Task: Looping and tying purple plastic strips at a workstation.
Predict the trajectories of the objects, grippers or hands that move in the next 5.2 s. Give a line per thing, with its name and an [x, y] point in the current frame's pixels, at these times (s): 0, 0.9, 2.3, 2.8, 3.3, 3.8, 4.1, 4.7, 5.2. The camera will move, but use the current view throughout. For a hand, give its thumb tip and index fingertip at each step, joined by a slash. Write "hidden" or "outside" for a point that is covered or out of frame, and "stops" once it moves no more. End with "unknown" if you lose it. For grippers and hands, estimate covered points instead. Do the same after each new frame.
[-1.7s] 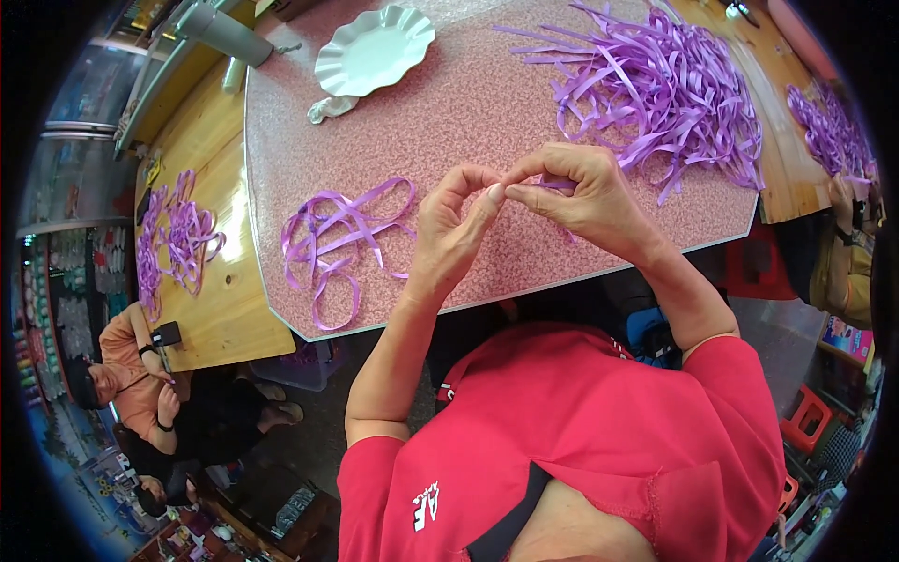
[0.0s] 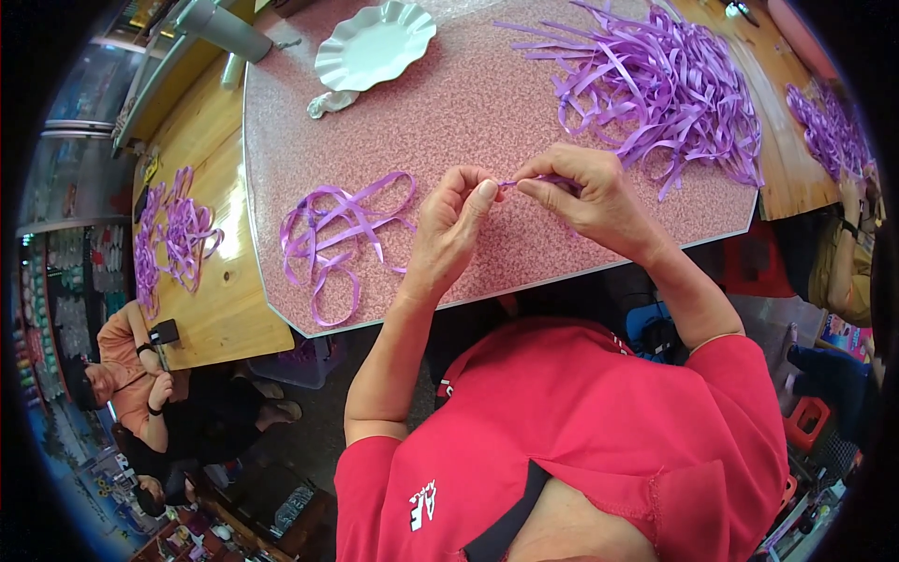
purple ribbon strip: [541, 181] [485, 231] [591, 132] [530, 175] [500, 183] [508, 174] [515, 179] [533, 210] [534, 201]
left hand: [493, 184]/[497, 185] [454, 220]/[455, 212] [423, 192]/[423, 190] [481, 197]/[481, 199] [449, 203]/[451, 209] [452, 189]/[448, 170] [467, 195]/[464, 181] [461, 197]/[468, 209] [474, 217]/[467, 207]
right hand: [527, 187]/[523, 177] [508, 246]/[513, 235] [766, 103]/[755, 95] [509, 189]/[503, 180] [493, 176]/[485, 151] [479, 187]/[480, 181] [481, 187]/[485, 183] [482, 211]/[483, 198] [493, 203]/[490, 191]

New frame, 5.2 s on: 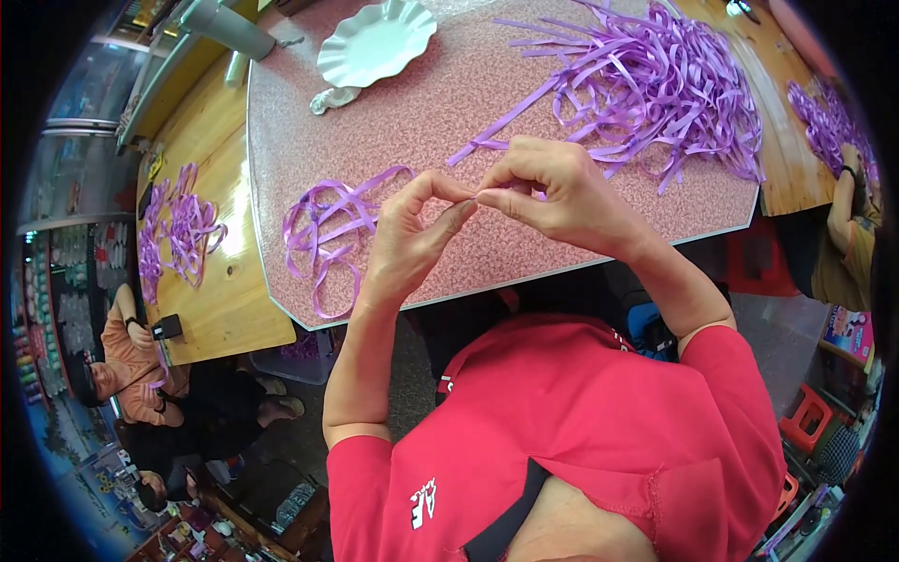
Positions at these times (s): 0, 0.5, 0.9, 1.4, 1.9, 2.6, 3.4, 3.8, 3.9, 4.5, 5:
purple ribbon strip: [531, 194] [472, 179] [489, 157] [523, 148] [472, 186] [510, 167] [517, 171] [470, 167] stops
left hand: [472, 210]/[465, 201] [458, 210]/[446, 201] [472, 190]/[471, 188] [477, 194]/[469, 183] [445, 177]/[460, 169] [471, 174]/[466, 168] [475, 178]/[465, 171] [458, 178]/[450, 166] [457, 177]/[444, 166] [463, 176]/[466, 168] [461, 171]/[462, 164]
right hand: [490, 196]/[487, 184] [489, 173]/[486, 169] [482, 171]/[484, 185] [475, 171]/[472, 184] [486, 186]/[479, 177] [489, 168]/[487, 157] [485, 169]/[481, 166] [483, 160]/[473, 168] [486, 156]/[476, 164] [486, 155]/[476, 157] [482, 164]/[472, 165]

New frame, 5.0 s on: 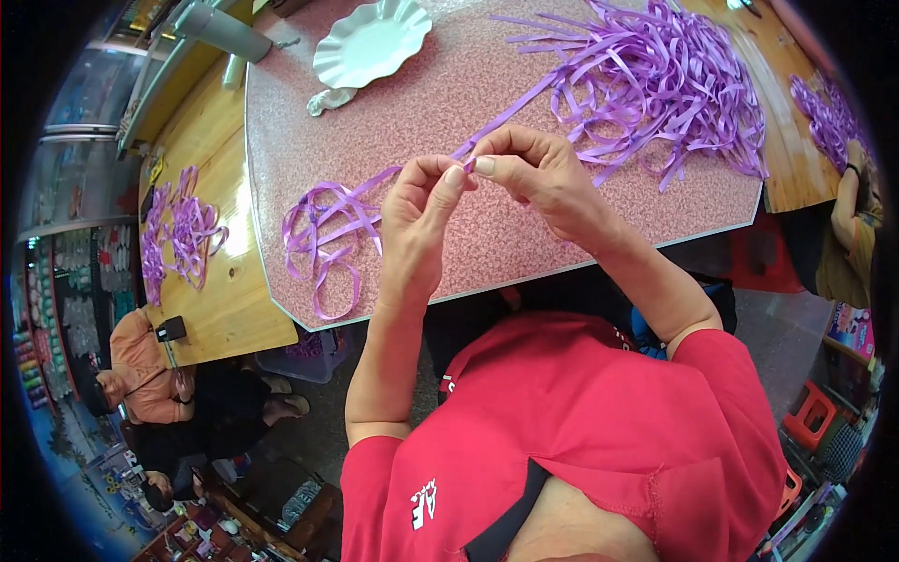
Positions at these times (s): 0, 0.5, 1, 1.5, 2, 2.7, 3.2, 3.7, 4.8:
purple ribbon strip: [471, 164] [506, 168] [520, 171] [472, 161] [469, 165] [476, 158] [530, 167] [533, 172] [541, 177]
left hand: [458, 171]/[460, 163] [460, 176]/[461, 160] [469, 174]/[465, 168] [472, 168]/[452, 157] [464, 173]/[457, 173] [469, 173]/[462, 160] [480, 174]/[470, 167] [498, 183]/[488, 175] [505, 188]/[505, 181]
right hand: [479, 164]/[469, 165] [484, 170]/[476, 160] [486, 166]/[486, 159] [484, 160]/[479, 171] [478, 172]/[472, 167] [489, 150]/[479, 157] [496, 173]/[490, 159] [512, 178]/[505, 166] [526, 184]/[510, 171]

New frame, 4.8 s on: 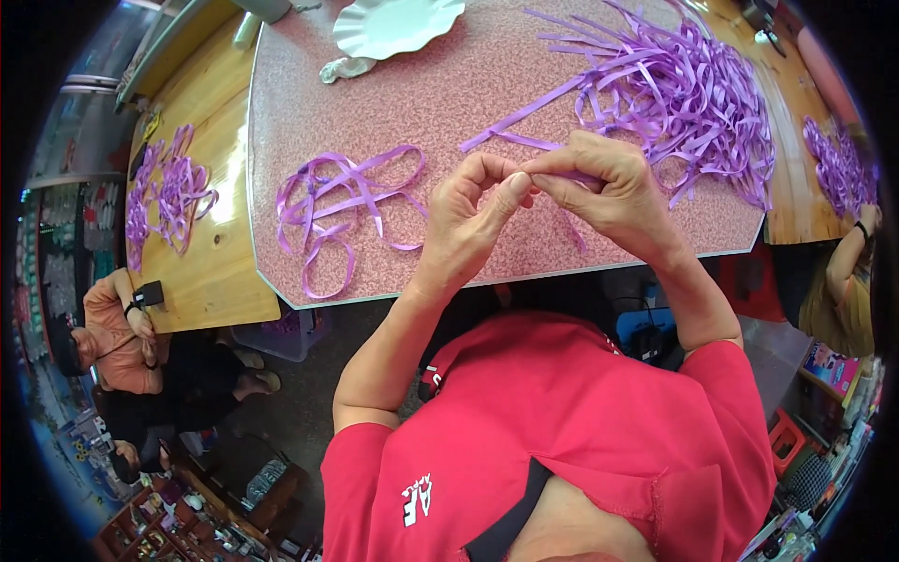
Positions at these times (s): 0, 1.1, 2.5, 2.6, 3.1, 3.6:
purple ribbon strip: [562, 177] [572, 166] [571, 163] [503, 216] [517, 166] [491, 182]
left hand: [523, 182]/[522, 175] [484, 251]/[487, 250] [495, 218]/[496, 213] [476, 219]/[475, 212] [423, 215]/[418, 213] [273, 212]/[288, 207]
right hand: [546, 181]/[532, 166] [514, 257]/[519, 252] [515, 228]/[515, 220] [521, 223]/[513, 212] [569, 188]/[569, 156] [578, 200]/[572, 190]

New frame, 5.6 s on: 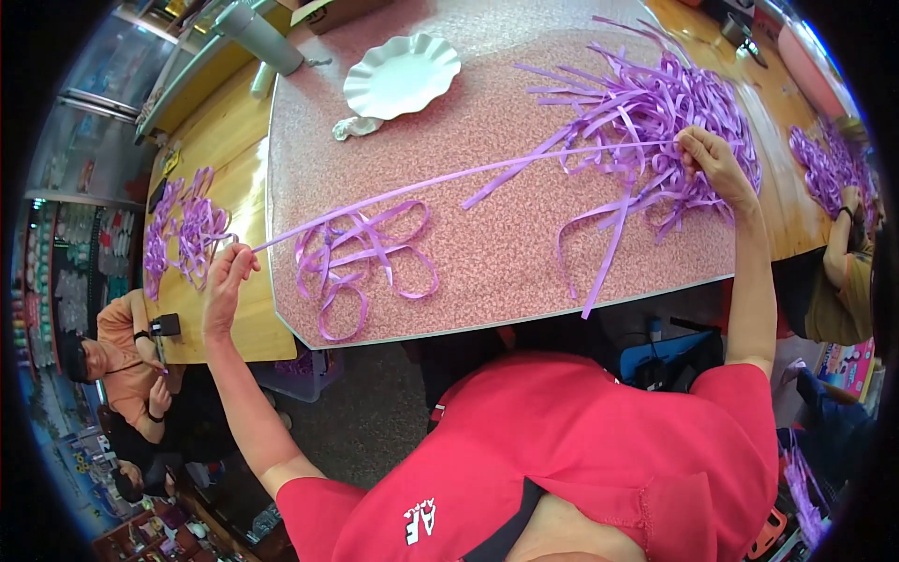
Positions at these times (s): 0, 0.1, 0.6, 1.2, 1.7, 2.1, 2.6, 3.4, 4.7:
purple ribbon strip: [471, 170] [478, 168] [518, 187] [537, 212] [529, 205] [516, 202] [514, 202] [521, 198] [540, 181]
left hand: [247, 248]/[251, 258] [254, 247]/[260, 257] [278, 219]/[264, 211] [584, 230]/[600, 177] [555, 208]/[579, 159] [548, 202]/[578, 169] [546, 205]/[568, 187] [527, 209]/[556, 200] [336, 183]/[356, 163]
right hand: [677, 135]/[678, 149] [684, 134]/[674, 140] [672, 144]/[648, 140] [613, 219]/[597, 201] [568, 233]/[566, 208] [564, 223]/[569, 206] [566, 216]/[570, 195] [554, 223]/[563, 206] [772, 224]/[764, 208]

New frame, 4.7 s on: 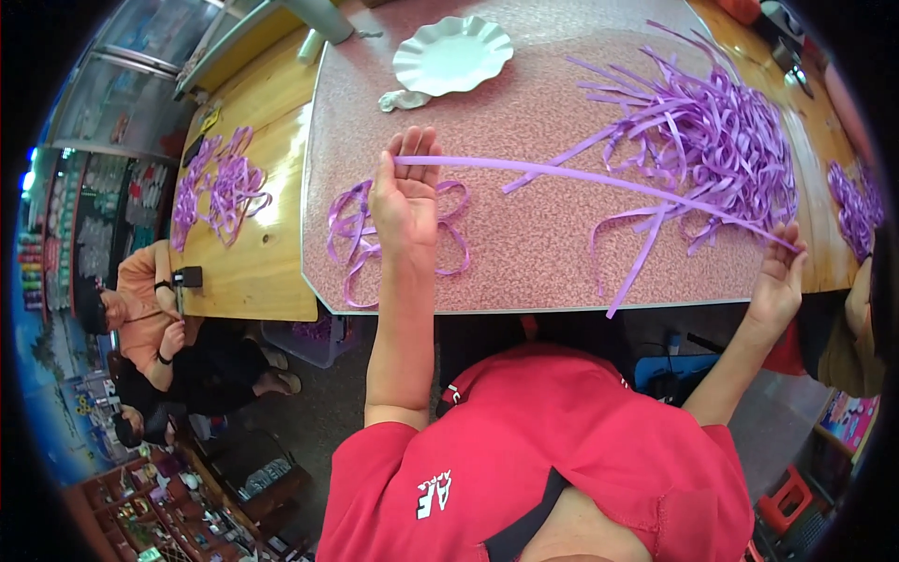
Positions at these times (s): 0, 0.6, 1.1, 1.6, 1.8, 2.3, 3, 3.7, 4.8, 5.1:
purple ribbon strip: [583, 176] [545, 220] [523, 201] [544, 199] [557, 198] [568, 215] [541, 197] [537, 202] stops
left hand: [381, 152]/[403, 135] [503, 184]/[505, 156] [544, 203]/[554, 175] [547, 217]/[551, 193] [552, 212]/[553, 187] [530, 201]/[532, 191] [520, 198]/[525, 191] [536, 212]/[528, 199] [547, 227]/[537, 215] [545, 224]/[533, 216]
right hand: [802, 257]/[796, 239] [671, 200]/[653, 183] [552, 206]/[530, 193] [550, 211]/[545, 191] [555, 194]/[560, 185] [573, 193]/[565, 176] [555, 207]/[542, 182] [556, 215]/[539, 184] [561, 221]/[554, 208] [560, 217]/[551, 207]

